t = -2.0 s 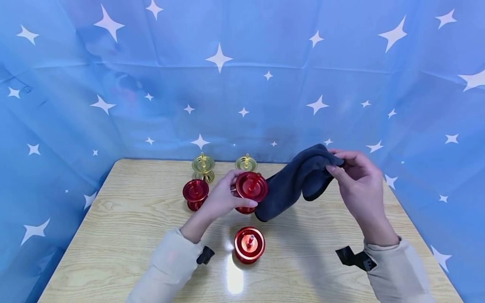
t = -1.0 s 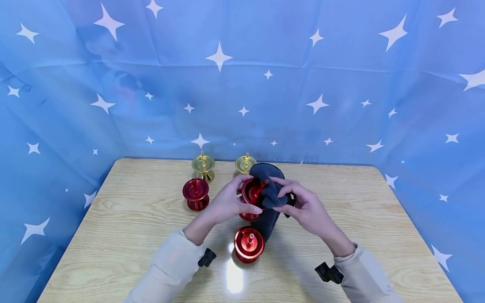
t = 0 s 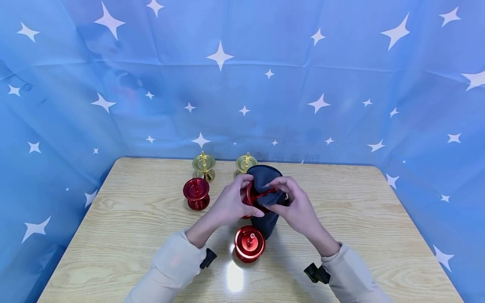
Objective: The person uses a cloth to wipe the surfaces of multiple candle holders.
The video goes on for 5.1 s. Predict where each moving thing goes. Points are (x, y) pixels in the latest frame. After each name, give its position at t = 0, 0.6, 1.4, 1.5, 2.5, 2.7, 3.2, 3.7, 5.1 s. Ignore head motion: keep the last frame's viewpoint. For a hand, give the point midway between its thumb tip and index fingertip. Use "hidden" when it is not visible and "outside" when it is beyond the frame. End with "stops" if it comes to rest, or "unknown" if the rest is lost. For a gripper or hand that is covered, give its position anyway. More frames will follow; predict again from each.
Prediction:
dark gray cloth: (268, 199) (267, 198) (276, 206) (276, 206) (275, 207) (280, 198) (274, 208) (270, 214) (273, 219)
right hand: (275, 196) (276, 195) (288, 188) (284, 190) (288, 196) (305, 180) (283, 189) (271, 201) (276, 194)

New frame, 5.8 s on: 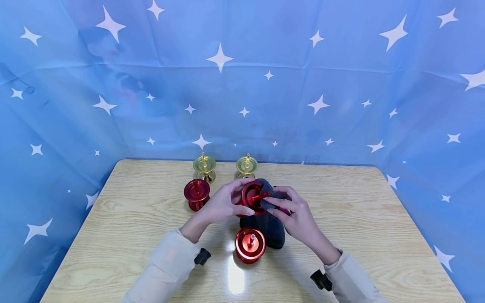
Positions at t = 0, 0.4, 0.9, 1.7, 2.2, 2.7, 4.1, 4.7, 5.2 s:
red metal candle holder: (252, 199) (255, 202) (252, 195) (255, 200) (250, 190) (253, 199) (252, 192) (251, 197) (251, 191)
left hand: (261, 196) (263, 198) (261, 190) (261, 194) (259, 188) (262, 197) (260, 187) (260, 191) (255, 180)
right hand: (273, 207) (274, 202) (275, 200) (280, 198) (269, 203) (275, 202) (278, 198) stops

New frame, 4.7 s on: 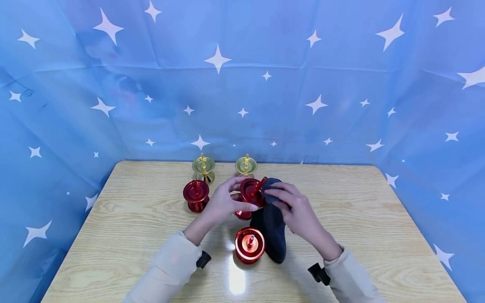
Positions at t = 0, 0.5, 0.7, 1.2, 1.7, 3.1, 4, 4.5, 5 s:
red metal candle holder: (250, 197) (250, 191) (253, 192) (259, 192) (262, 190) (264, 194) (262, 192) (263, 197) (260, 195)
left hand: (259, 191) (253, 180) (256, 181) (261, 197) (263, 196) (265, 198) stops
right hand: (276, 198) (277, 198) (275, 196) (281, 191) (281, 192) (284, 196) (283, 198) (283, 204) (287, 198)

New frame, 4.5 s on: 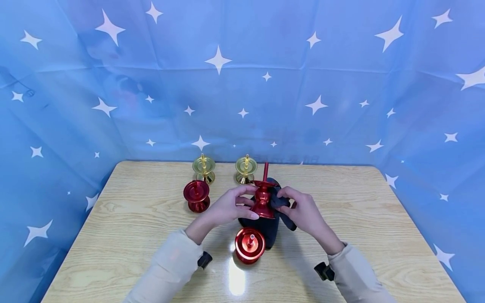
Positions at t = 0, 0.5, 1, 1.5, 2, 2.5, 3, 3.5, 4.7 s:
dark gray cloth: (273, 216) (273, 212) (275, 201) (273, 207) (270, 211) stops
right hand: (283, 204) (287, 198) (287, 193) (283, 198) (283, 196) (280, 199) (276, 202) (280, 199) (272, 200)

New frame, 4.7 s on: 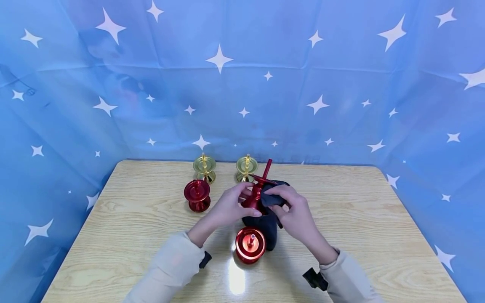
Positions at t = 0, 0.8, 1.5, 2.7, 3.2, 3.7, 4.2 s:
dark gray cloth: (269, 213) (270, 213) (268, 216) (273, 211) (277, 203) (310, 191) (306, 199)
red metal candle holder: (257, 194) (260, 192) (257, 196) (259, 199) (253, 199) (245, 202) (246, 200)
left hand: (264, 198) (259, 195) (263, 201) (254, 181) (245, 189) (240, 196) (242, 197)
right hand: (273, 200) (281, 200) (271, 204) (284, 202) (298, 194) (339, 178) (336, 184)

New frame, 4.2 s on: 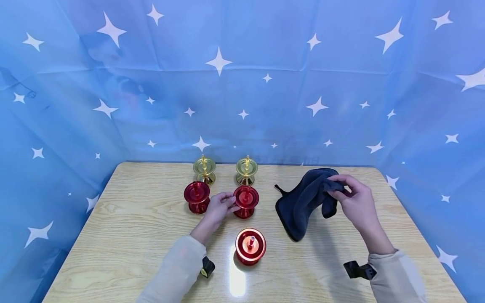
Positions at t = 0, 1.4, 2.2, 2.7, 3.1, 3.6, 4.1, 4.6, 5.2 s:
dark gray cloth: (305, 200) (297, 209) (299, 194) (300, 169) (286, 194) (283, 198) (282, 203) (282, 203) (280, 208)
gold metal candle holder: (246, 171) (236, 178) (245, 168) (264, 176) (268, 186) (270, 193) (271, 198) (270, 199) (274, 204)
left hand: (241, 198) (238, 174) (243, 165) (264, 173) (268, 184) (271, 190) (274, 195) (273, 195) (277, 198)
right hand: (335, 185) (310, 210) (326, 179) (332, 165) (300, 189) (294, 202) (286, 194) (291, 195) (284, 201)

